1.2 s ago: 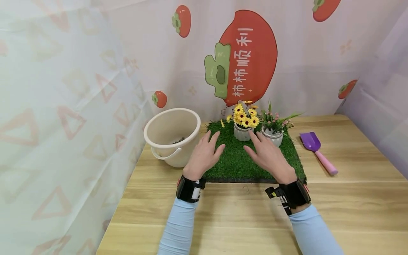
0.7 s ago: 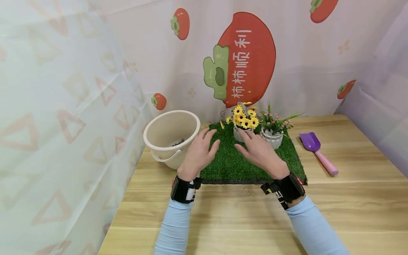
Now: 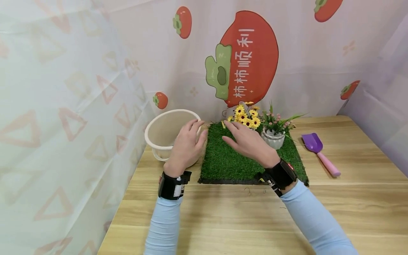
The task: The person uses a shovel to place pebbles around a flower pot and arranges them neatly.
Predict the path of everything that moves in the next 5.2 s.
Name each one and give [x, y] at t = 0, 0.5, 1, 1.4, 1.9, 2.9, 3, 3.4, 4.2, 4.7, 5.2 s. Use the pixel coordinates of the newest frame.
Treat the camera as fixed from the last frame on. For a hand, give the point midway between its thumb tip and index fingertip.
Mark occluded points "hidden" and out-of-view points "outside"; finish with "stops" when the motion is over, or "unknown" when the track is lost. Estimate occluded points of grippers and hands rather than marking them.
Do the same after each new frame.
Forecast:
left hand: [202, 126] [181, 126] [160, 127] [144, 128] [140, 125] [143, 120] [143, 121] [144, 120] [145, 131] [145, 134] [144, 134]
right hand: [221, 130] [215, 129] [211, 127] [209, 125] [201, 121] [193, 120] stops

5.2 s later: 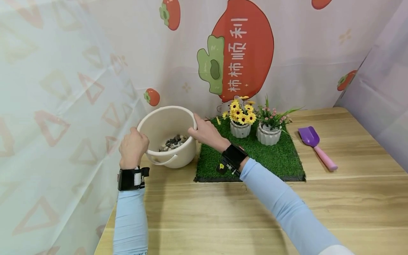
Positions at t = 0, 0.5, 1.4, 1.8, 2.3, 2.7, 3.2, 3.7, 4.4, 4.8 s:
cream plastic bucket: [168, 137] [168, 138] [171, 139] [174, 139] [175, 140] [178, 140] [182, 143] [189, 147] [197, 150] [197, 152]
left hand: [134, 135] [135, 135] [139, 139] [140, 139] [140, 137] [141, 136] [146, 138] [153, 141] [163, 145] [163, 147]
right hand: [187, 120] [189, 123] [194, 126] [196, 127] [199, 127] [202, 127] [207, 126] [213, 127] [221, 130] [220, 132]

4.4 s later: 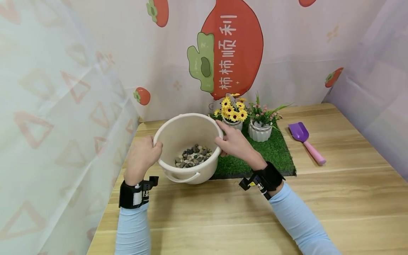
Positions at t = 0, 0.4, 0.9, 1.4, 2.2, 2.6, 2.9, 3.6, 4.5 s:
left hand: [154, 144] [154, 147] [153, 141] [157, 139] [157, 135] [155, 136] stops
right hand: [212, 128] [212, 130] [211, 130] [225, 133] [253, 130] [270, 124] [283, 122] [292, 122] [305, 126]

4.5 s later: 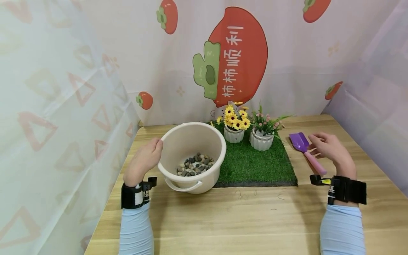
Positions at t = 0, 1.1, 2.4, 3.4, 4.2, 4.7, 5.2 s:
purple shovel with pink handle: [307, 154] [307, 154] [307, 154] [307, 150] [313, 145] stops
right hand: [307, 136] [311, 149] [308, 162] [309, 155] [321, 144] [325, 140] [326, 140]

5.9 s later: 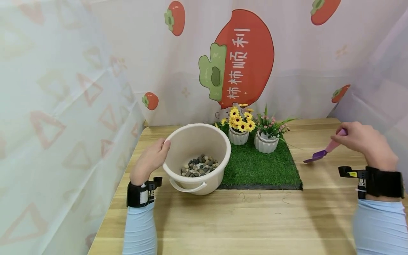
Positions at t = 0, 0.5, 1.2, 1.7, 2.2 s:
purple shovel with pink handle: [327, 150] [335, 141] [333, 133] [322, 121] [304, 111]
right hand: [335, 136] [344, 125] [334, 111] [325, 100] [306, 90]

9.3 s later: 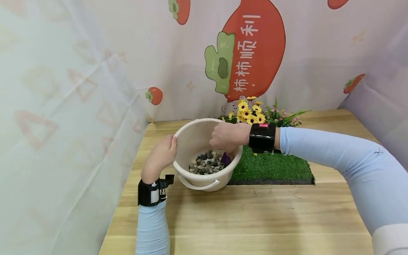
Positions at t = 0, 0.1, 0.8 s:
purple shovel with pink handle: [226, 157] [226, 157] [218, 162]

